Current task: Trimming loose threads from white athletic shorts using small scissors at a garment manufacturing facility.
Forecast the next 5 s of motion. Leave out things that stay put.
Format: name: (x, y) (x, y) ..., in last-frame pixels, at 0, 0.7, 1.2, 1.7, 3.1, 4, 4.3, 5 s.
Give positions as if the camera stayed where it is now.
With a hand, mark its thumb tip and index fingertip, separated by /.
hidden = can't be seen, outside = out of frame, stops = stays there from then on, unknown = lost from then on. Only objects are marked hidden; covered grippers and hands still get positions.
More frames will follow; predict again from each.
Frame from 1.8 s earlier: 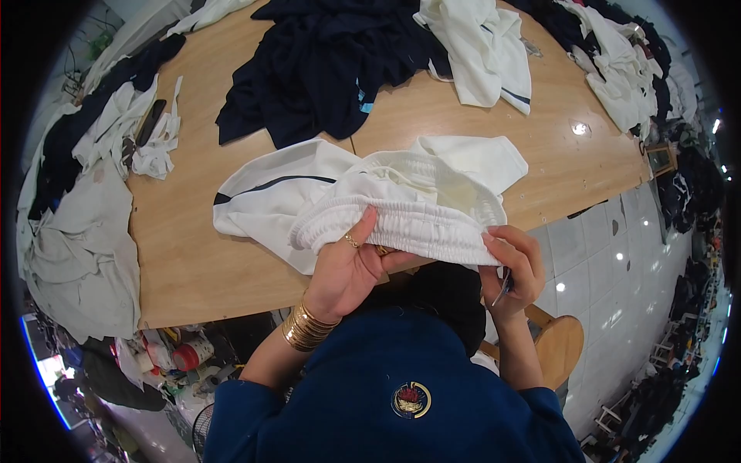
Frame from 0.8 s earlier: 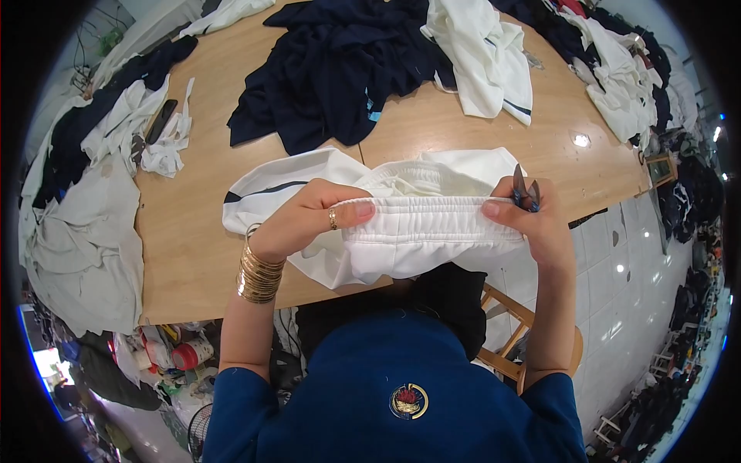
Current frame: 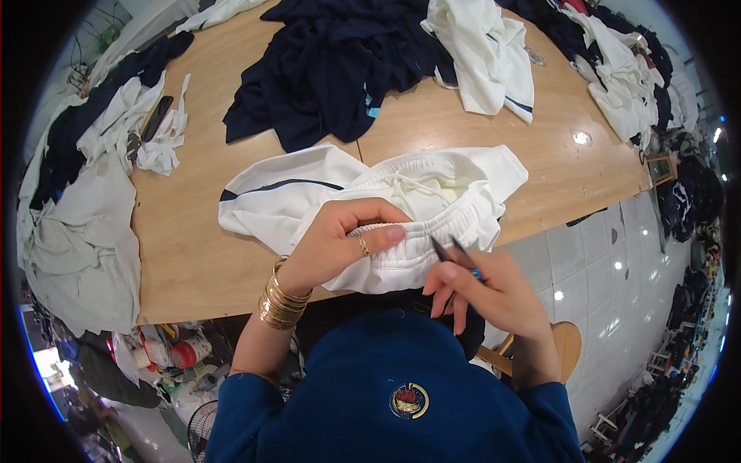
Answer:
white shorts with navy stripes: (375, 203) (379, 198) (374, 196) (372, 199) (374, 198) (392, 204) (385, 213) (361, 190)
small blue-handled thread snips: (460, 262) (457, 261) (470, 250) (504, 239) (461, 248) (498, 211) (478, 188) (470, 256)
left hand: (399, 234)/(406, 229) (405, 237)/(408, 234) (412, 239)/(415, 234) (416, 237)/(419, 232) (418, 237)/(422, 236) (396, 247)/(396, 244) (317, 179)/(314, 171) (306, 272)/(324, 248)
right hand: (445, 260)/(441, 283) (439, 263)/(433, 281) (429, 250)/(431, 230) (458, 239)/(463, 230) (452, 259)/(473, 243) (471, 207)/(465, 188) (463, 199)/(468, 183) (468, 247)/(454, 228)

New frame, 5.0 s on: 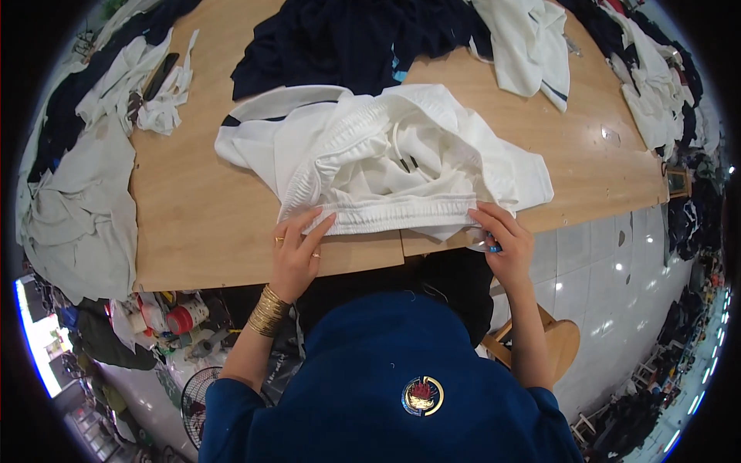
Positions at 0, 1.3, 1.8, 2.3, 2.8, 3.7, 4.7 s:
white shorts with navy stripes: (380, 160) (387, 159) (403, 182) (421, 205) (418, 174) (454, 125) (540, 159)
small blue-handled thread snips: (489, 244) (493, 194) (471, 206) (463, 190) (457, 158) (581, 83) (715, 161)
left hand: (313, 243)/(334, 219) (352, 160)/(354, 133) (425, 145)/(440, 129) (356, 148)/(350, 143) (412, 66)/(424, 64) unknown
right hand: (487, 234)/(476, 213) (488, 188)/(497, 173) (453, 206)/(446, 197) (442, 207)/(442, 192) (439, 154)/(443, 142) (544, 64)/(561, 38) (698, 156)/(688, 126)

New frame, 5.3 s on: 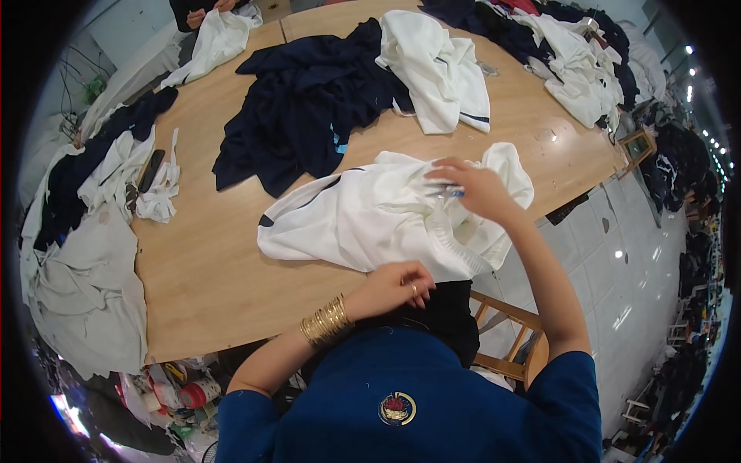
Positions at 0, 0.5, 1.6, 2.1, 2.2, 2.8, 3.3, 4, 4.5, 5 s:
white shorts with navy stripes: (394, 214) (377, 190) (350, 233) (344, 238) (342, 240) (342, 231) stops
small blue-handled thread snips: (448, 190) (415, 103) (387, 218) (338, 196) (337, 195) (342, 264) (362, 244) (346, 252) (343, 251) (360, 248)
left hand: (427, 285)/(428, 285) (403, 195)/(398, 160) (328, 213)/(316, 214) (314, 246)/(316, 244) (312, 249)/(316, 248) (296, 238)/(303, 251) (297, 241)/(296, 242) (308, 249)/(295, 245) (309, 248)/(296, 245) (320, 254)/(307, 249)
right hand: (457, 186)/(443, 174) (410, 141)/(405, 120) (364, 229)/(364, 224) (318, 207)/(317, 215) (319, 203)/(318, 212) (340, 253)/(311, 241) (341, 258)/(338, 245) (338, 262)/(345, 243) (337, 261)/(344, 243) (344, 247)/(341, 240)

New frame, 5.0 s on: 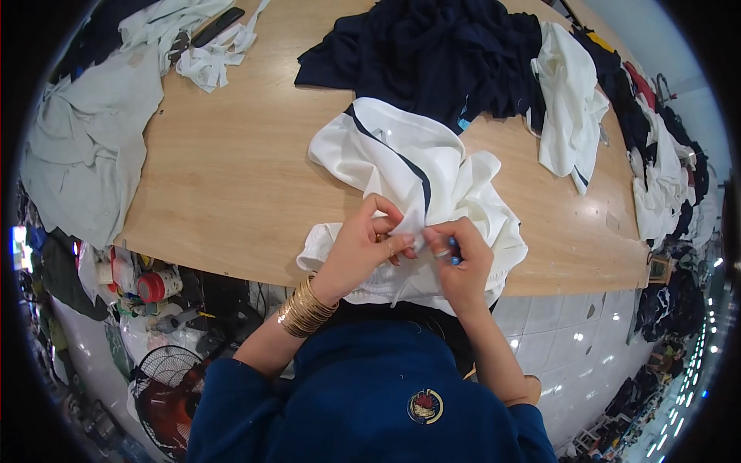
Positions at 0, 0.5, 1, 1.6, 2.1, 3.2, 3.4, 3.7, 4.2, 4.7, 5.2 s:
white shorts with navy stripes: (415, 206) (413, 208) (439, 222) (432, 228) (401, 217) (401, 217) (405, 214) (422, 223) (535, 224) (516, 140) (525, 178)
small blue-handled thread snips: (452, 250) (565, 239) (481, 266) (502, 302) (548, 278) (535, 295) (500, 284) (543, 276) (698, 247) (664, 220) hidden
left hand: (409, 234)/(392, 217) (324, 126)/(319, 118) (406, 253)/(437, 254) (369, 265)/(391, 268) (279, 187)/(283, 167) (444, 309)/(420, 321) (493, 240)/(502, 222) (503, 235)/(509, 220) (646, 207)/(622, 185) unknown
right hand: (432, 237)/(437, 230) (554, 217)/(557, 206) (459, 274)/(456, 243) (495, 275)/(496, 255) (534, 265)/(539, 252) (522, 283)/(520, 281) (485, 277)/(476, 286) (525, 270)/(527, 269) (676, 250)/(682, 228) (643, 223)/(637, 204) (673, 254)/(668, 230)

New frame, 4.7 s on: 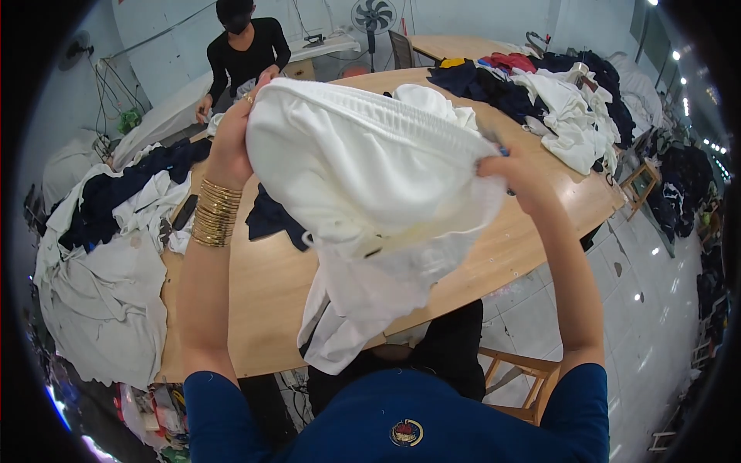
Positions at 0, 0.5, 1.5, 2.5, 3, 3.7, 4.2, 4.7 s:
white shorts with navy stripes: (370, 203) (392, 220) (378, 178) (373, 185) (387, 241) (391, 235) stops
small blue-handled thread snips: (498, 147) hidden hidden hidden (482, 305) (487, 261) (480, 259) (479, 261)
left hand: (262, 84)/(287, 80) (260, 119)/(282, 124) (221, 91)/(233, 83) (256, 241)/(254, 219) (338, 328)/(342, 301) (322, 259)/(322, 263) stops
right hand: (477, 170)/(470, 163) (513, 157)/(494, 150) (508, 81)/(508, 74) (512, 192)/(504, 170) (477, 309)/(473, 291) (482, 269)/(479, 265) (475, 259)/(478, 259) (473, 263)/(478, 266)

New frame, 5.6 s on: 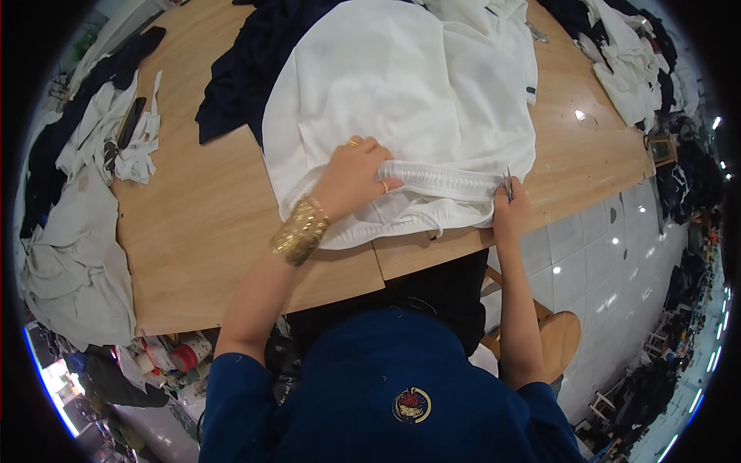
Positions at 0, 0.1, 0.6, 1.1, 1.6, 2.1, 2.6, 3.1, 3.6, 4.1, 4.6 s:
white shorts with navy stripes: (398, 127) (399, 126) (400, 134) (408, 137) (412, 139) (415, 140) (417, 140) stops
small blue-handled thread snips: (509, 188) (513, 190) (549, 222) (468, 247) (469, 250) (485, 251) (461, 271) (466, 274) (506, 263) (486, 261) (479, 257)
left hand: (392, 173)/(385, 155) (399, 181)/(387, 168) (425, 220)/(415, 217) (429, 234)/(417, 229) (432, 237)/(421, 231) (432, 233)/(425, 229) (440, 240)/(425, 233) (439, 240)/(423, 235) (441, 236)/(430, 231) (442, 241)/(439, 234) (442, 242)/(437, 236)
right hand: (500, 188)/(505, 188) (503, 193)/(505, 189) (526, 216)/(537, 199) (455, 259)/(469, 214) (462, 259)/(470, 222) (458, 262)/(469, 221) (459, 256)/(462, 245) (464, 256)/(469, 245) (480, 252)/(492, 239) (469, 267)/(492, 254) (468, 264)/(488, 251)

